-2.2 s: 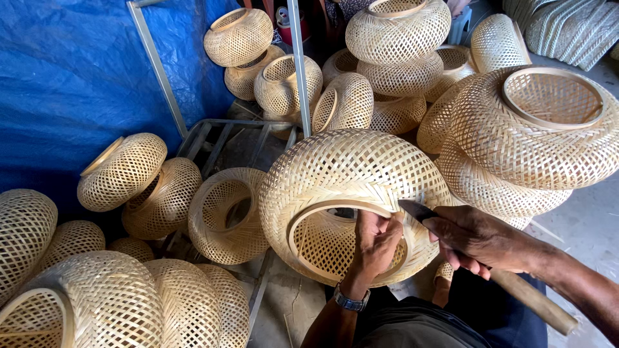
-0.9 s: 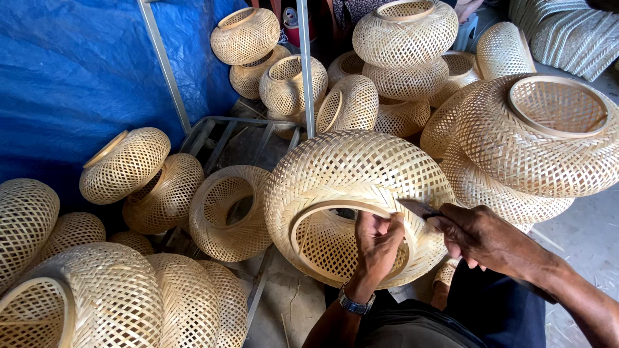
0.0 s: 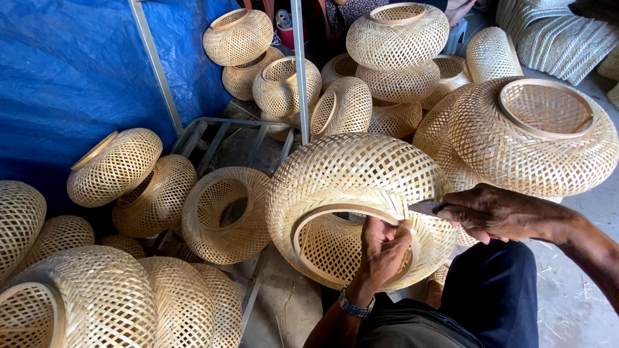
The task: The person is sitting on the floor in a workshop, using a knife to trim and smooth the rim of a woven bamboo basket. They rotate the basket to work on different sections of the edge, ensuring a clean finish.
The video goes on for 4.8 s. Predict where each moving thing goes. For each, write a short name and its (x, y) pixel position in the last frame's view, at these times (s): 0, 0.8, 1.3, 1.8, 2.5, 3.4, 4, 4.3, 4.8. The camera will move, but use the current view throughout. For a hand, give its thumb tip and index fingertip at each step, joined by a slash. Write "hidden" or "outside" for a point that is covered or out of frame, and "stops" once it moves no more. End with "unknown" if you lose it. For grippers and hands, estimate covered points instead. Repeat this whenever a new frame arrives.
round woven bamboo basket: (360, 210) (355, 208) (357, 208) (358, 209) (356, 209) (340, 195) (353, 195) stops
knife with wooden handle: (469, 215) (498, 256) (473, 252) (466, 259) (456, 213) (474, 248) (460, 261) stops
left hand: (408, 227)/(396, 205) (406, 219)/(396, 204) (396, 223)/(382, 194) (388, 222)/(380, 205) (398, 222)/(388, 201) (379, 212)/(367, 182) (391, 216)/(383, 200) (395, 217)/(387, 206) (395, 218)/(389, 206)
right hand: (440, 218)/(425, 208) (434, 220)/(444, 239) (436, 233)/(423, 223) (431, 234)/(421, 229) (411, 216)/(429, 168) (456, 216)/(448, 226) (425, 227)/(426, 240) stops

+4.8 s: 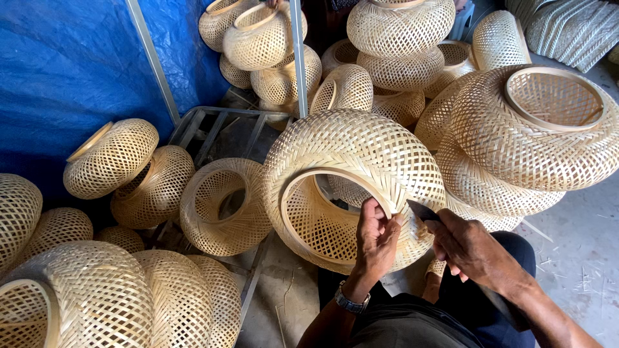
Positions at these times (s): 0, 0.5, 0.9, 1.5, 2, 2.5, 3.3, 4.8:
round woven bamboo basket: (353, 191) (355, 192) (354, 192) (351, 195) (351, 193) (355, 193) (339, 188) (350, 195)
knife with wooden handle: (467, 263) (468, 266) (469, 267) (479, 276) (464, 273) (474, 267) (474, 259) (455, 240)
right hand: (428, 225)/(432, 240) (429, 228)/(436, 243) (430, 227)/(431, 241) (427, 227)/(431, 246) (424, 230)/(421, 243) (447, 231)/(450, 227) (447, 239)/(448, 223) (420, 227)/(410, 213)

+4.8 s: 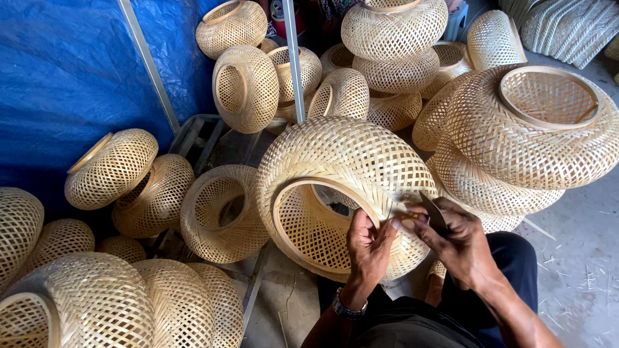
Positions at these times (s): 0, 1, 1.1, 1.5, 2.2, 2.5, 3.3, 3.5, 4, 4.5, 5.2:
round woven bamboo basket: (345, 198) (342, 197) (341, 195) (344, 194) (347, 195) (346, 194) (358, 195) (359, 190) (344, 167) (329, 174) (339, 192)
knife with wooden handle: (450, 242) (448, 240) (460, 222) (452, 219) (436, 237) (436, 234) (474, 222) (475, 227) (469, 239) (463, 234) (448, 232)
left hand: (395, 221)/(387, 213) (393, 219)/(384, 210) (390, 218)/(382, 209) (393, 219)/(386, 209) (397, 219)/(390, 214) (398, 221)/(391, 213) (340, 177)/(345, 165) (355, 168)/(354, 155) (362, 171)/(361, 153) (369, 186)/(369, 169) (364, 191)/(357, 170)
right hand: (415, 229)/(405, 215) (421, 209)/(418, 198) (429, 202)/(436, 184) (412, 209)/(431, 174) (412, 224)/(411, 203) (411, 226)/(413, 206) (433, 206)/(443, 172) (436, 208)/(446, 176) (450, 204)/(440, 197) (432, 208)/(437, 190) (408, 213)/(432, 176)

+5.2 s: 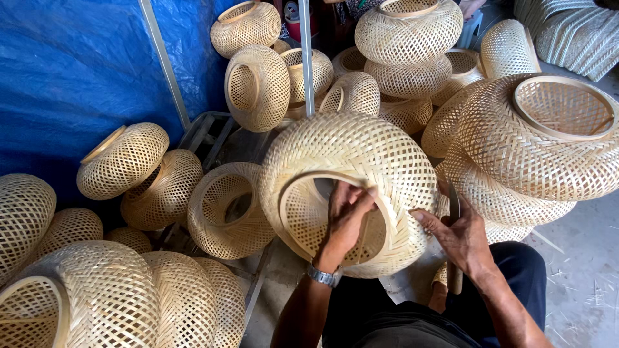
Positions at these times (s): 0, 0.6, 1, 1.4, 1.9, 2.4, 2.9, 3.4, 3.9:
round woven bamboo basket: (348, 193) (349, 200) (350, 201) (351, 201) (351, 201) (363, 205) (342, 188) (347, 191) (348, 192)
knife with wooden handle: (456, 238) (451, 253) (449, 250) (450, 251) (452, 251) (465, 267) (464, 273) (423, 261) (422, 265)
left hand: (373, 193)/(367, 172) (384, 219)/(366, 222) (381, 219)/(364, 225) (382, 223)/(368, 221) (384, 217)/(377, 215) (333, 197)/(343, 187) (350, 191)/(354, 177) (350, 200)/(353, 186) (352, 202)/(355, 186)
right hand: (417, 217)/(441, 182) (408, 235)/(441, 197) (406, 243)/(439, 203) (408, 243)/(442, 205) (411, 244)/(443, 206) (431, 245)/(453, 212) (435, 252)/(436, 231) (396, 250)/(397, 206) (396, 250)/(400, 204)

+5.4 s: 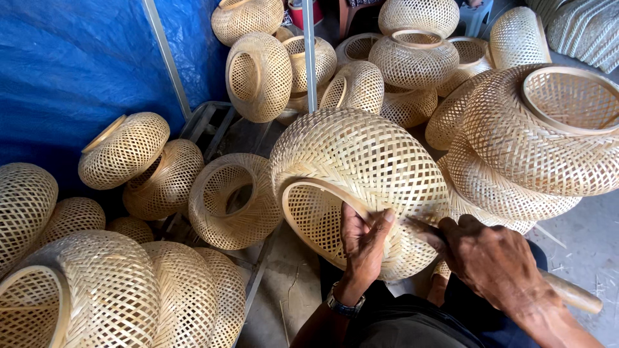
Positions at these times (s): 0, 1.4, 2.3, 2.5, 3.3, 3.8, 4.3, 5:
round woven bamboo basket: (359, 192) (367, 195) (371, 196) (376, 197) (350, 169) (340, 170) (362, 183) (377, 187)
knife with wooden handle: (498, 263) (502, 269) (481, 243) (489, 248) (476, 247) (467, 235) (464, 231) (470, 251)
left hand: (390, 217)/(369, 190) (400, 221)/(381, 196) (388, 206)/(386, 203) (343, 189)/(357, 196) (360, 169)/(360, 151) (378, 186)/(380, 173) (415, 210)/(416, 202) (394, 186)/(392, 174)
right hand: (431, 241)/(446, 227) (430, 234)/(452, 231) (439, 221)/(456, 181) (451, 220)/(463, 177) (444, 216)/(448, 202) (432, 210)/(448, 181) (423, 206)/(460, 170) (444, 222)/(463, 195)

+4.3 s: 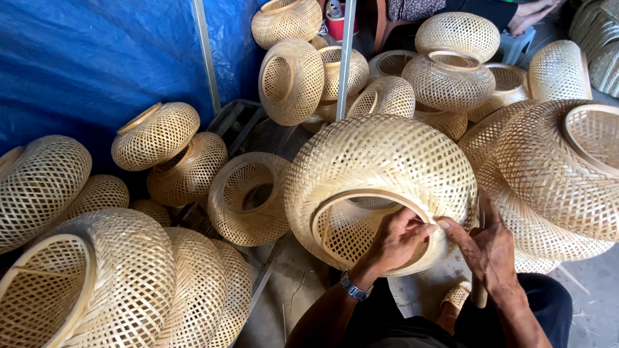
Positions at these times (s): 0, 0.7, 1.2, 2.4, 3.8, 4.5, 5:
round woven bamboo basket: (380, 194) (396, 200) (376, 189) (396, 201) (407, 189) (427, 180) (417, 179)
knife with wooden handle: (481, 253) (485, 274) (484, 293) (484, 237) (483, 292) (519, 259) (529, 265)
left hand: (433, 226)/(434, 218) (414, 200)/(412, 188) (436, 210)/(432, 196) (441, 252)/(435, 219) (412, 189)/(414, 181) (299, 190)/(335, 177) (311, 198)/(330, 185)
right hand: (441, 224)/(482, 191) (460, 242)/(482, 217) (478, 267)/(464, 268) (430, 221)/(488, 183) (497, 245)/(486, 244) (516, 237)/(521, 202) (495, 251)/(537, 195)

